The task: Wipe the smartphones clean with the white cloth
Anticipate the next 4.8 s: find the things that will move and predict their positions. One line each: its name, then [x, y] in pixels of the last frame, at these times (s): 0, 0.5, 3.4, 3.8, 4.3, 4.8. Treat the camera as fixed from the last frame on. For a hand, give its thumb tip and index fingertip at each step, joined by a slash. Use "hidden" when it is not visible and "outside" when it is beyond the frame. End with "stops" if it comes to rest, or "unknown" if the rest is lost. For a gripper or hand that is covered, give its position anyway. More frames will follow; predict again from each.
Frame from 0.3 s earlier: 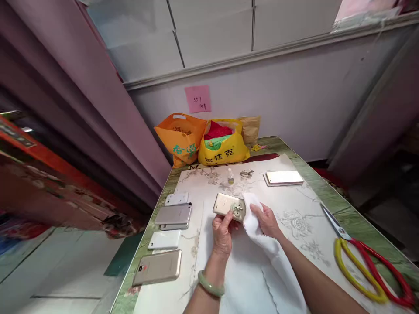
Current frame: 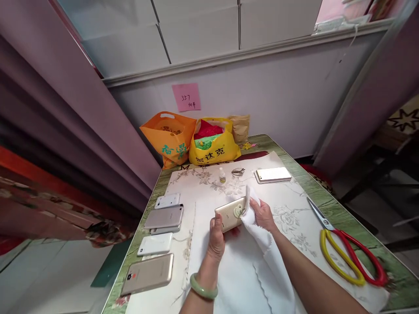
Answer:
gold smartphone with ring holder: [231, 214] [233, 223] [211, 210] [230, 220] [217, 211] [226, 218]
white cloth: [252, 266] [247, 268] [244, 273] [247, 271] [246, 269] [248, 277]
left hand: [218, 213]/[228, 216] [236, 218]/[237, 220] [204, 212]/[210, 209] [228, 211]/[231, 214] [209, 209]/[215, 207] [217, 210]/[222, 211]
right hand: [249, 198]/[246, 203] [247, 200]/[246, 203] [228, 224]/[233, 225] [239, 204]/[238, 214] [237, 208]/[236, 209] [248, 201]/[244, 204]

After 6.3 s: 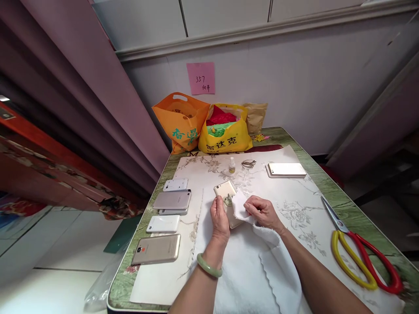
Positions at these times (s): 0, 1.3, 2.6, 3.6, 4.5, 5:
white cloth: [252, 263] [252, 258] [253, 256] [249, 266] [241, 270] [241, 268]
right hand: [245, 205]/[249, 216] [235, 212]/[243, 215] [239, 211]/[245, 219] [250, 193]/[253, 204] [241, 204]/[240, 211] [235, 207]/[238, 215]

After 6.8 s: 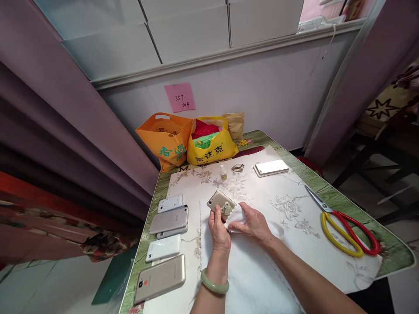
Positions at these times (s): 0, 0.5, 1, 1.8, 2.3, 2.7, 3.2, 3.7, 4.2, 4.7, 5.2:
gold smartphone with ring holder: [222, 205] [225, 210] [228, 213] [238, 209] [236, 214] [236, 227] [238, 211] [251, 205] [243, 214] [231, 212] [245, 220]
white cloth: [249, 262] [250, 269] [251, 267] [250, 248] [247, 253] [244, 255] [248, 254] [256, 254] [253, 257] [254, 263] [255, 264]
left hand: [217, 206]/[219, 203] [218, 207]/[220, 203] [217, 208]/[221, 205] [233, 196]/[234, 207] [216, 201]/[231, 213] [238, 212]/[234, 221] [231, 202]/[234, 210] [243, 203]/[245, 210] [236, 199]/[238, 205] [220, 199]/[225, 198] [243, 202]/[243, 212]
right hand: [231, 221]/[237, 215] [234, 217]/[241, 220] [238, 211]/[243, 220] [245, 203]/[243, 212] [245, 208]/[244, 211] [244, 210]/[242, 210] [251, 200]/[245, 199] [258, 194]/[249, 195] [246, 204]/[243, 206] [240, 212]/[242, 218] [248, 203]/[245, 209]

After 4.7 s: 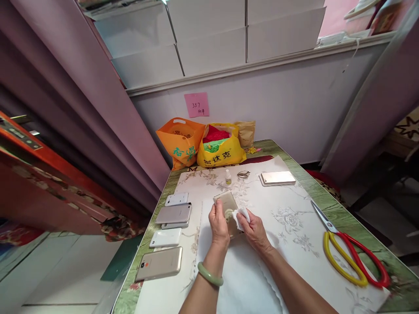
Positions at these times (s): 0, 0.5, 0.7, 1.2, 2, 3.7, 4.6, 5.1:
gold smartphone with ring holder: [228, 215] [240, 224] [243, 231] [226, 206] [231, 224] [231, 217] [230, 220] [230, 221]
white cloth: [244, 266] [245, 267] [247, 270] [242, 264] [243, 275] [244, 270] [242, 267] [240, 268]
left hand: [219, 201]/[225, 201] [240, 206]/[240, 216] [245, 214]/[244, 225] [215, 193]/[222, 198] [227, 214]/[228, 220] [229, 217]/[229, 211] [221, 215]/[230, 213] [220, 215]/[231, 213]
right hand: [237, 216]/[239, 222] [246, 208]/[243, 215] [251, 205]/[247, 211] [238, 215]/[238, 217] [241, 213]/[241, 213] [260, 202]/[255, 205] [238, 207]/[237, 207] [237, 200]/[237, 198]

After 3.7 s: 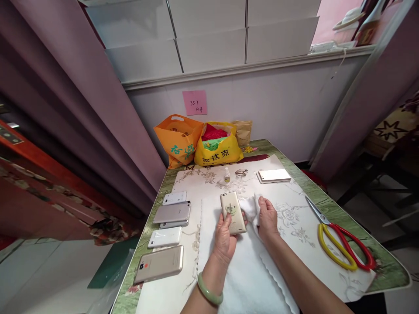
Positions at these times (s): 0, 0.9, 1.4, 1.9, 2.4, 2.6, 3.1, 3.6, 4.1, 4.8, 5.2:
gold smartphone with ring holder: [232, 213] [232, 216] [232, 217] [233, 218] [233, 217] [232, 217] [233, 223] [235, 219] [226, 212] stops
white cloth: [247, 263] [245, 261] [245, 262] [244, 264] [243, 263] [245, 265] [246, 263] [245, 268] [241, 271] stops
left hand: [231, 213]/[230, 207] [223, 212]/[231, 209] [223, 212]/[232, 209] [224, 211]/[234, 211] [224, 212]/[233, 210] [222, 212]/[234, 210] [224, 212]/[235, 211] [226, 212]/[234, 210] [218, 213]/[229, 211] stops
right hand: [260, 198]/[255, 201] [239, 203]/[238, 203] [239, 196]/[238, 195] [242, 213]/[232, 208] [237, 213]/[234, 214] [249, 200]/[245, 201] [234, 204]/[233, 204] [244, 210]/[244, 211] [229, 226]/[225, 226] [234, 226]/[227, 225] [233, 227]/[226, 224]

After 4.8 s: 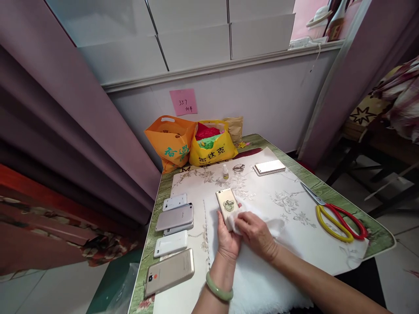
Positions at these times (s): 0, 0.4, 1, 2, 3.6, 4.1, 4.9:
gold smartphone with ring holder: [229, 208] [229, 209] hidden [239, 218] [227, 209] [228, 210] [237, 218]
white cloth: [255, 260] [254, 263] [258, 257] [258, 250] [256, 258] [257, 255] [258, 251]
right hand: [242, 219]/[234, 219] [241, 221]/[233, 218] [233, 249]/[228, 221] [241, 229]/[230, 197] [224, 253]/[223, 220] [232, 248]/[230, 216] [242, 232]/[230, 197]

